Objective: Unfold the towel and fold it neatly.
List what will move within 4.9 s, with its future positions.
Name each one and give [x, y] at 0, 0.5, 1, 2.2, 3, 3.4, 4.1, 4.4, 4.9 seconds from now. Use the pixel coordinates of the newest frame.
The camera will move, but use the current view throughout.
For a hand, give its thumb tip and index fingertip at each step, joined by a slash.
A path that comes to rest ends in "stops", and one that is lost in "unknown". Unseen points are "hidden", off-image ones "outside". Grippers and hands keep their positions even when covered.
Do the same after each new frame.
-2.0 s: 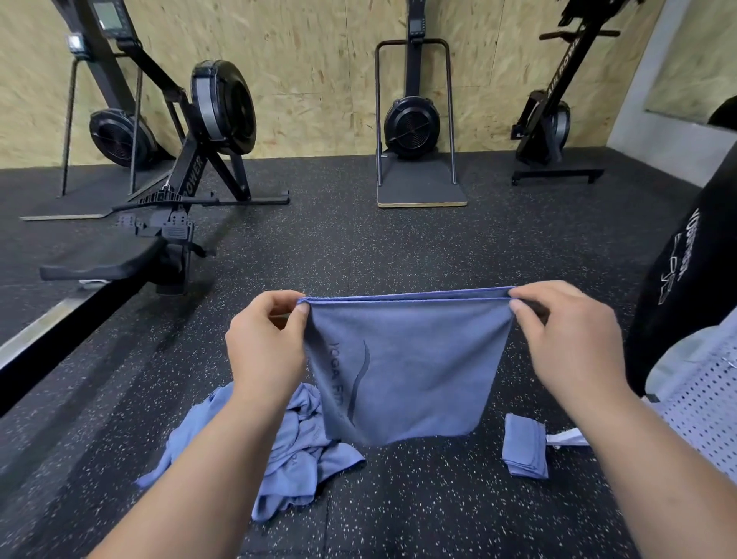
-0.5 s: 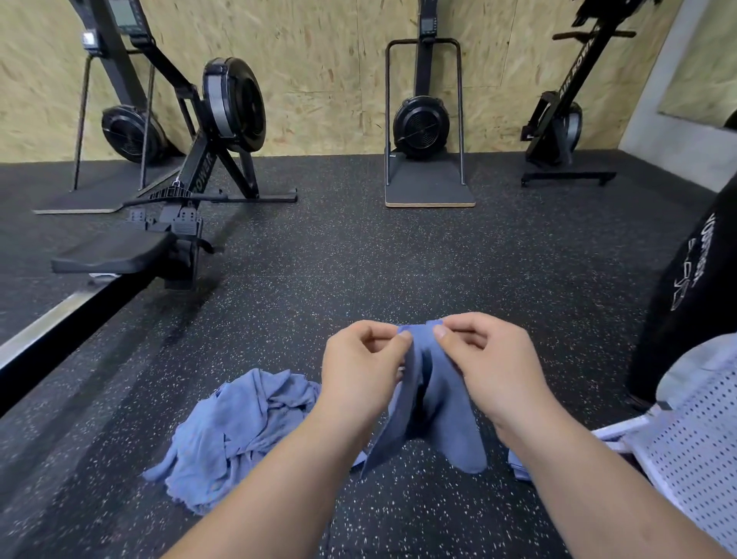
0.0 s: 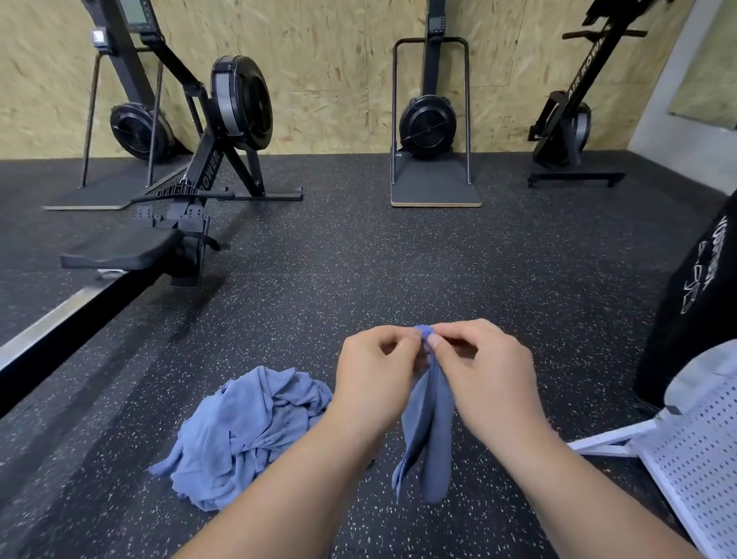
blue microfiber towel: [427, 417] [439, 396] [413, 369] [438, 404] [404, 373] [416, 357] [427, 355] [440, 340] [439, 345]
left hand: [415, 344]/[431, 344] [406, 363]/[409, 346] [383, 325]/[388, 324] [420, 360]/[416, 345] [339, 291]/[339, 303] [305, 290]/[313, 302] [325, 311]/[328, 315] [328, 304]/[318, 288] [347, 317]/[344, 300]
right hand: [432, 342]/[429, 334] [454, 326]/[458, 322] [486, 332]/[483, 332] [436, 355]/[432, 348] [474, 405]/[476, 400] [502, 353]/[489, 324] [515, 331]/[516, 298] [538, 312]/[542, 276] [523, 348]/[521, 301]

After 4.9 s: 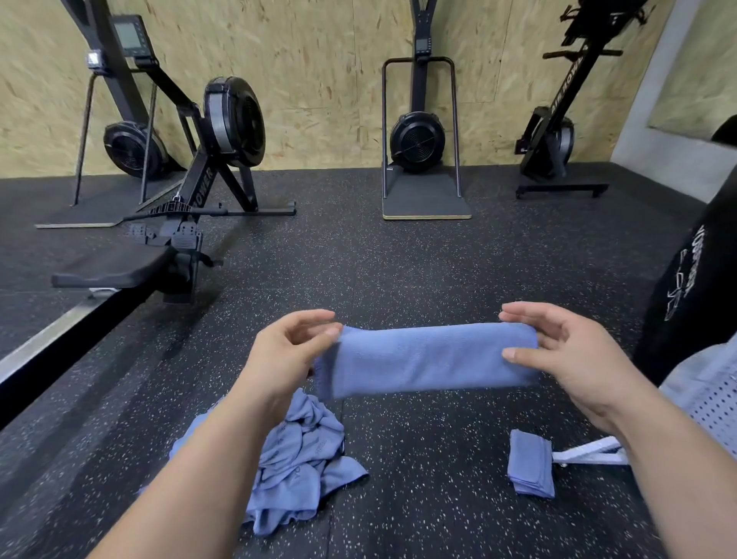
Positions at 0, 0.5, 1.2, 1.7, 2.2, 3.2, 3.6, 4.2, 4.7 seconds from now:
blue microfiber towel: [426, 358] [436, 359] [431, 352] [431, 340] [451, 345] [500, 467] [495, 452] [494, 455] [491, 458]
left hand: [337, 333]/[334, 317] [341, 353]/[346, 349] [337, 326]/[337, 332] [416, 339]/[412, 336] [432, 351]/[421, 350] [491, 466]/[493, 432] [491, 452]/[493, 427] [490, 456]/[488, 428] [489, 452]/[486, 424]
right hand: [507, 360]/[504, 314] [523, 355]/[511, 328] [518, 328]/[524, 325] [441, 347]/[446, 327] [481, 339]/[480, 331] [516, 468]/[513, 435] [508, 455]/[512, 430] stops

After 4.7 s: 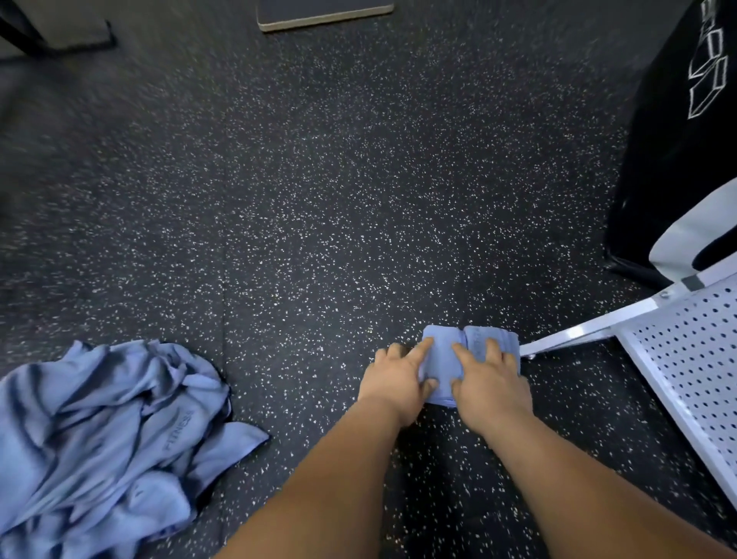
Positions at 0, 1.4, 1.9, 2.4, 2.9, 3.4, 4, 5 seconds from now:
left hand: [432, 377]/[426, 334] outside outside outside unknown
right hand: [454, 377]/[457, 337] [16, 505]/[14, 450] [14, 471]/outside outside unknown

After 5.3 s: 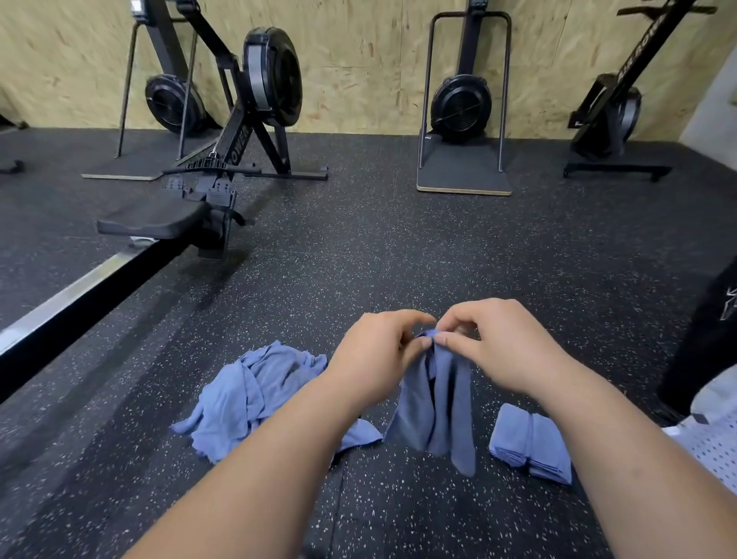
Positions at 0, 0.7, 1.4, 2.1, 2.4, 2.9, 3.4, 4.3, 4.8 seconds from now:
blue microfiber towel: [435, 399] [441, 364] [427, 375] [439, 388] [444, 408] [427, 392] [438, 403] [420, 351] [424, 355]
left hand: [429, 338]/[435, 323] [391, 324]/[393, 305] [377, 308]/[378, 318] [381, 310]/[387, 311] [415, 331]/[422, 316] [426, 331]/[436, 318] [419, 329]/[426, 319] [334, 301]/[339, 299] [322, 297]/[327, 296]
right hand: [436, 336]/[442, 340] [457, 329]/[460, 330] [477, 326]/[481, 330] [474, 311]/[466, 310] [464, 337]/[444, 326] [439, 332]/[456, 339] [449, 353]/[465, 352] [520, 308]/[516, 308] [512, 304]/[515, 303]

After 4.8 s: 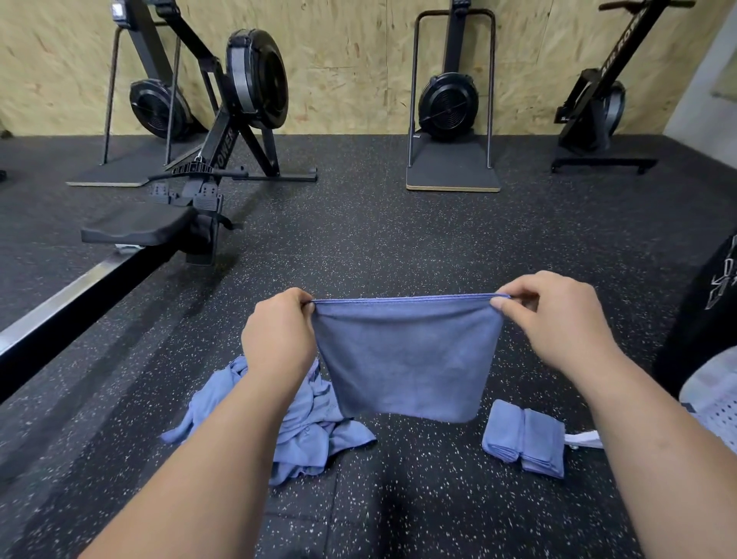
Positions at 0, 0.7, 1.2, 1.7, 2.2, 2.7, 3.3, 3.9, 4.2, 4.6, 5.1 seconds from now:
blue microfiber towel: [408, 355] [427, 351] [424, 384] [408, 373] [406, 369] [411, 365] [403, 375] [413, 373] [421, 398] [405, 375] [393, 353]
left hand: [305, 300]/[310, 299] [327, 290]/[334, 305] [395, 314]/[396, 322] [398, 312]/[404, 319] [386, 314]/[401, 308] [369, 308]/[369, 306] [374, 319]/[373, 317] [364, 322]/[363, 303] [408, 329]/[404, 327] [380, 297]/[387, 294] [322, 276]/[329, 272]
right hand: [494, 301]/[498, 300] [512, 274]/[509, 289] [429, 300]/[434, 305] [414, 314]/[412, 314] [423, 312]/[424, 311] [452, 319]/[453, 319] [454, 329]/[456, 332] [427, 329]/[431, 330] [419, 344]/[418, 332] [428, 378]/[437, 371] [448, 386]/[457, 371]

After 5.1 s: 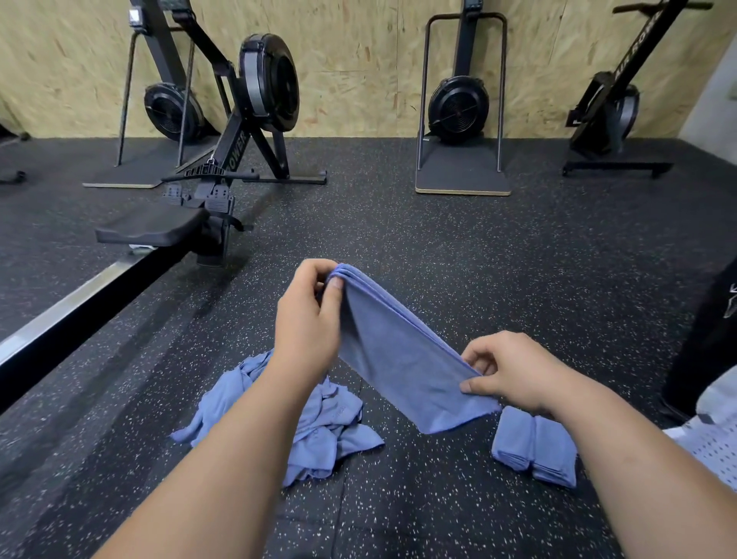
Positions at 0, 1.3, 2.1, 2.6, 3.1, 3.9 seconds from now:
blue microfiber towel: [405, 357] [439, 384] [409, 344] [396, 365] [419, 377] [432, 372]
left hand: [336, 279]/[342, 275] [447, 338]/[444, 327] [380, 294]/[374, 306] [406, 327]/[397, 322] [436, 338]/[419, 329] [434, 331]/[429, 326]
right hand: [460, 392]/[470, 377] [447, 331]/[453, 312] [472, 309]/[469, 308] [454, 335]/[451, 309] [443, 331]/[444, 323] [455, 329]/[452, 306]

